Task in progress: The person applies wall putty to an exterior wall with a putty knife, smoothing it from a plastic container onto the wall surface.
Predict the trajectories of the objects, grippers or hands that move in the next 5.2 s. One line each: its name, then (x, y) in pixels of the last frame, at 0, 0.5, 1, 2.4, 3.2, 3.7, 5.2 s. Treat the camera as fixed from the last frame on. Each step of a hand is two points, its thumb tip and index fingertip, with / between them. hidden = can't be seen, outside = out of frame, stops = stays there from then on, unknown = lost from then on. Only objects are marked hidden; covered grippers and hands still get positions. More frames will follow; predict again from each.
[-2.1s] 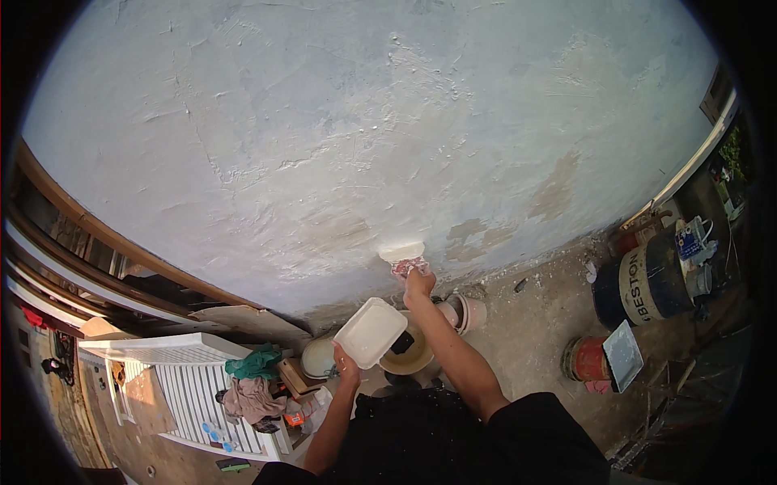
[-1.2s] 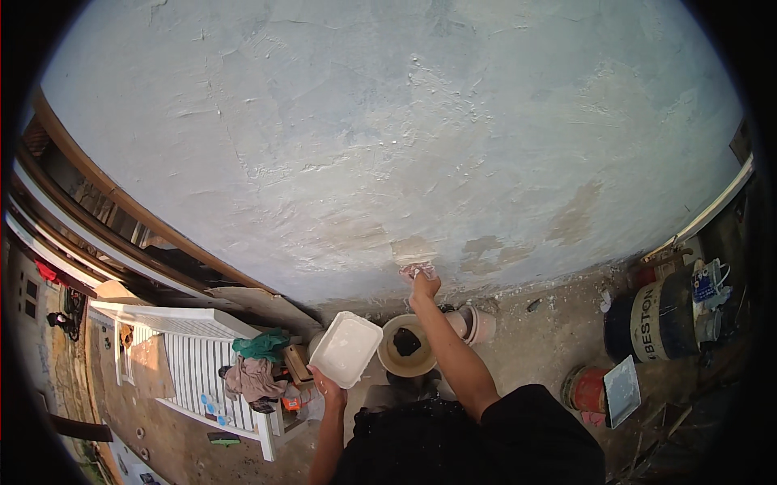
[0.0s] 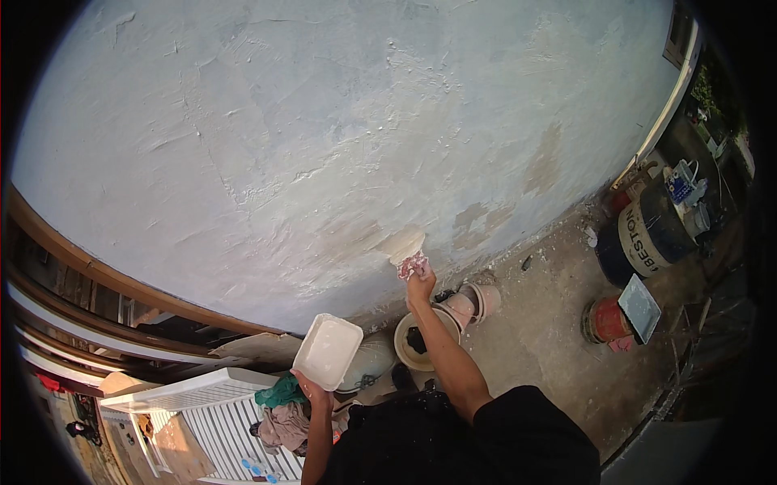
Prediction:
white rectangular plastic tray: (328, 352) (325, 347) (322, 348) (392, 324) (398, 327) (392, 324) (319, 349)
wide putty knife with red handle: (409, 255) (362, 246) (416, 259) (413, 335) (402, 330) (400, 328) (341, 264)
left hand: (291, 370)/(308, 354) (288, 363)/(305, 347) (286, 364)/(304, 349) (349, 337)/(368, 324) (361, 337)/(377, 331) (353, 334)/(370, 327) (287, 368)/(303, 353)
right hand: (412, 271)/(413, 255) (362, 260)/(363, 254) (418, 268)/(420, 262) (422, 338)/(419, 331) (409, 335)/(405, 324) (409, 335)/(404, 324) (343, 275)/(345, 271)

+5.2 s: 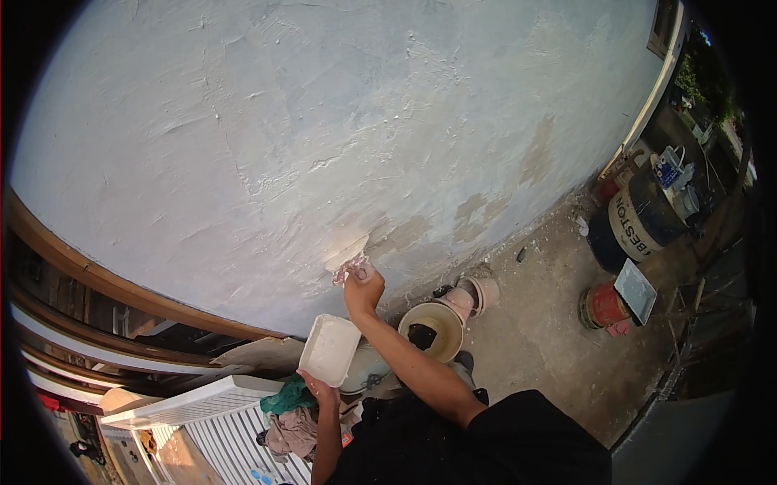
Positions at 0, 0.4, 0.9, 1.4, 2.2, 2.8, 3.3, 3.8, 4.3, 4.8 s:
white rectangular plastic tray: (329, 349) (327, 359) (322, 358) (323, 365) (323, 367) (326, 365) (355, 334) (385, 322) (395, 323) (387, 325)
wide putty knife with red handle: (350, 259) (404, 268) (343, 245) (391, 272) (393, 279) (376, 251) (395, 329) (409, 334) (403, 326) (393, 324)
left hand: (298, 371)/(312, 354) (294, 382)/(307, 364) (291, 381)/(305, 363) (292, 388)/(305, 371) (293, 392)/(305, 374) (295, 389)/(309, 370) (321, 353)/(336, 336) (346, 341)/(362, 326) (359, 342)/(373, 331) (352, 343)/(364, 335)
right hand: (353, 270)/(354, 266) (406, 282)/(407, 274) (343, 257)/(342, 252) (393, 284)/(395, 274) (394, 290)/(395, 278) (385, 262)/(384, 248) (414, 332)/(403, 321) (416, 335)/(412, 328) (410, 328)/(406, 320) (404, 330)/(398, 321)

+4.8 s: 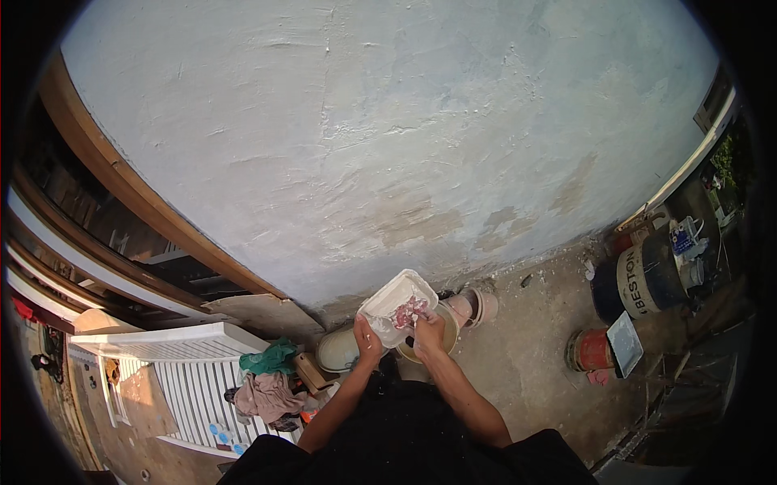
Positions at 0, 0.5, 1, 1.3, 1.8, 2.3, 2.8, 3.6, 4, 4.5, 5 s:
white rectangular plastic tray: (397, 307) (350, 312) (313, 336) (306, 337) (303, 338) (304, 342) (300, 346) stops
wide putty knife with red handle: (404, 307) (381, 294) (340, 244) (367, 267) (346, 249) (370, 275) (343, 241) (365, 241) (361, 266) (368, 257) (354, 240)
left hand: (359, 316)/(371, 312) (319, 322)/(335, 314) (281, 357)/(294, 341) (276, 360)/(289, 344) (273, 360)/(287, 345) (276, 365)/(289, 349) (273, 367)/(286, 352) stops
right hand: (414, 315)/(409, 305) (392, 304)/(390, 291) (343, 247)/(346, 240) (374, 273)/(371, 267) (357, 252)/(353, 246) (379, 276)/(376, 271) (358, 251)/(357, 240) (376, 249)/(370, 245) (374, 269)/(368, 266) (379, 262)/(376, 260) (358, 239)/(359, 238)

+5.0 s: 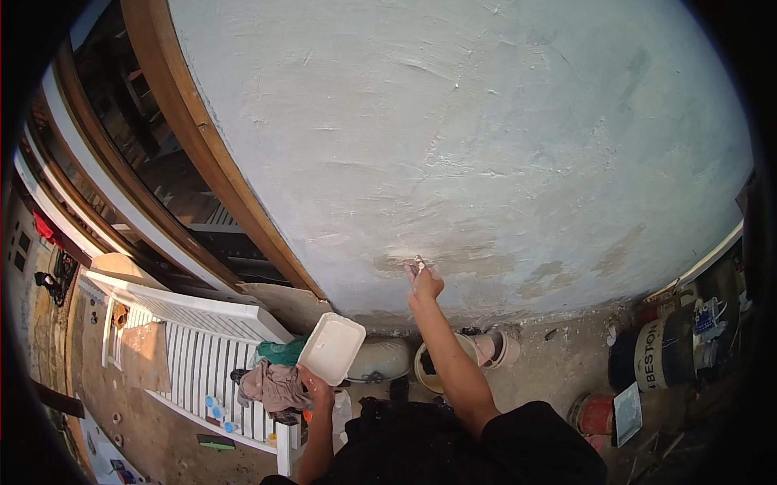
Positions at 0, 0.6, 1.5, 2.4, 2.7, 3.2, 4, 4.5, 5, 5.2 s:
white rectangular plastic tray: (331, 349) (331, 348) (325, 348) (330, 345) (330, 347) (332, 348) (334, 350) (367, 345) (475, 354) (510, 383)
wide putty knife with red handle: (413, 262) (405, 274) (407, 271) (404, 285) (418, 273) (403, 278) (411, 282) (460, 298) (531, 381) (548, 405)
left hand: (298, 364)/(313, 350) (295, 363)/(312, 350) (291, 365)/(304, 354) (298, 361)/(310, 350) (298, 364)/(309, 352) (298, 364)/(310, 352) (299, 365)/(317, 352) (329, 351)/(348, 342) (444, 337)/(460, 341) (487, 360)/(498, 367)
right hand: (417, 262)/(417, 261) (411, 278)/(411, 274) (414, 277)/(415, 271) (411, 295)/(410, 289) (427, 280)/(422, 275) (411, 282)/(405, 278) (418, 286)/(414, 283) (476, 317)/(471, 304) (534, 396)/(536, 388) (551, 419)/(553, 414)

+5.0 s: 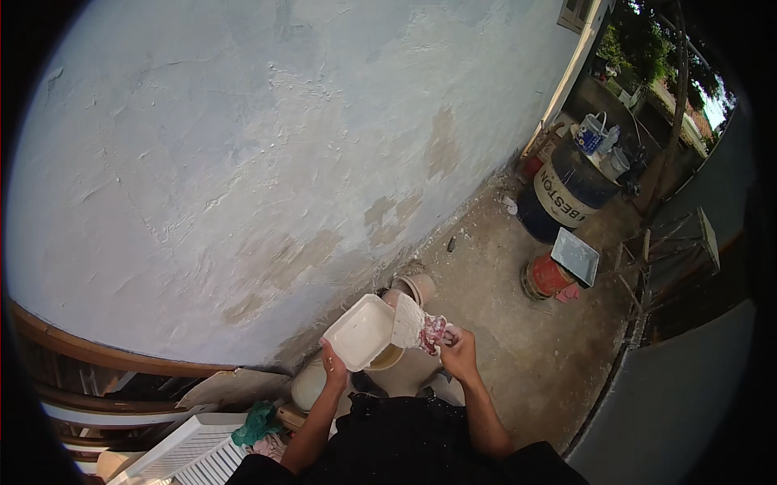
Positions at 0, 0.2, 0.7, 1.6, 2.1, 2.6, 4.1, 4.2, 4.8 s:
white rectangular plastic tray: (362, 332) (415, 333) (514, 335) (589, 306) (628, 282) (648, 280) (643, 197) (640, 190) (623, 168)
wide putty knife with red handle: (420, 327) (457, 335) (556, 331) (618, 313) (647, 294) (667, 288) (654, 196) (651, 189) (634, 162)
left hand: (321, 339)/(341, 330) (375, 331)/(394, 327) (489, 327)/(494, 332) (575, 292)/(577, 298) (619, 266)/(620, 273) (642, 268)/(642, 275) (638, 192)/(637, 195) (635, 187)/(634, 190) (620, 168)/(618, 169)
right hand: (434, 338)/(431, 330) (471, 344)/(470, 338) (564, 337)/(563, 332) (627, 320)/(627, 314) (654, 298)/(654, 295) (672, 293)/(672, 288) (657, 198)/(656, 197) (655, 191)/(654, 190) (638, 164)/(636, 163)

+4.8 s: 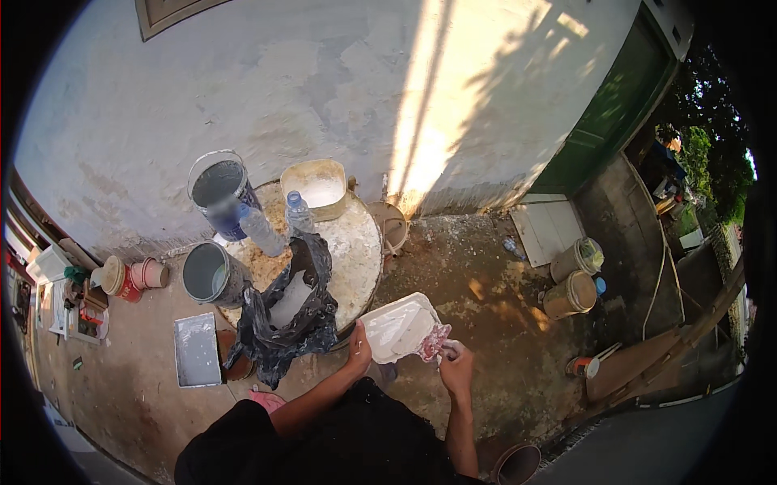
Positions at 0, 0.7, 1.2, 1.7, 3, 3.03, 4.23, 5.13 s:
white rectangular plastic tray: (399, 327) (370, 266) (351, 271) (354, 260) (358, 263) stops
wide putty knife with red handle: (426, 337) (395, 262) (370, 259) (374, 257) (381, 254) stops
yellowish cut-open plastic jug: (314, 189) (314, 189) (314, 189) (314, 189) (319, 188) (320, 187) (362, 185) (368, 197)
left hand: (358, 319)/(376, 319) (339, 284)/(348, 280) (331, 294)/(336, 287) (337, 283)/(336, 290) (348, 285)/(346, 298) (349, 285)/(350, 298) (342, 272)/(339, 275) (340, 273)/(338, 278)
right hand: (439, 350)/(438, 343) (412, 257)/(405, 254) (387, 240)/(383, 241) (388, 232)/(386, 238) (348, 186)/(344, 193) (349, 184)/(345, 190) (382, 201)/(357, 168) (388, 204)/(372, 178)

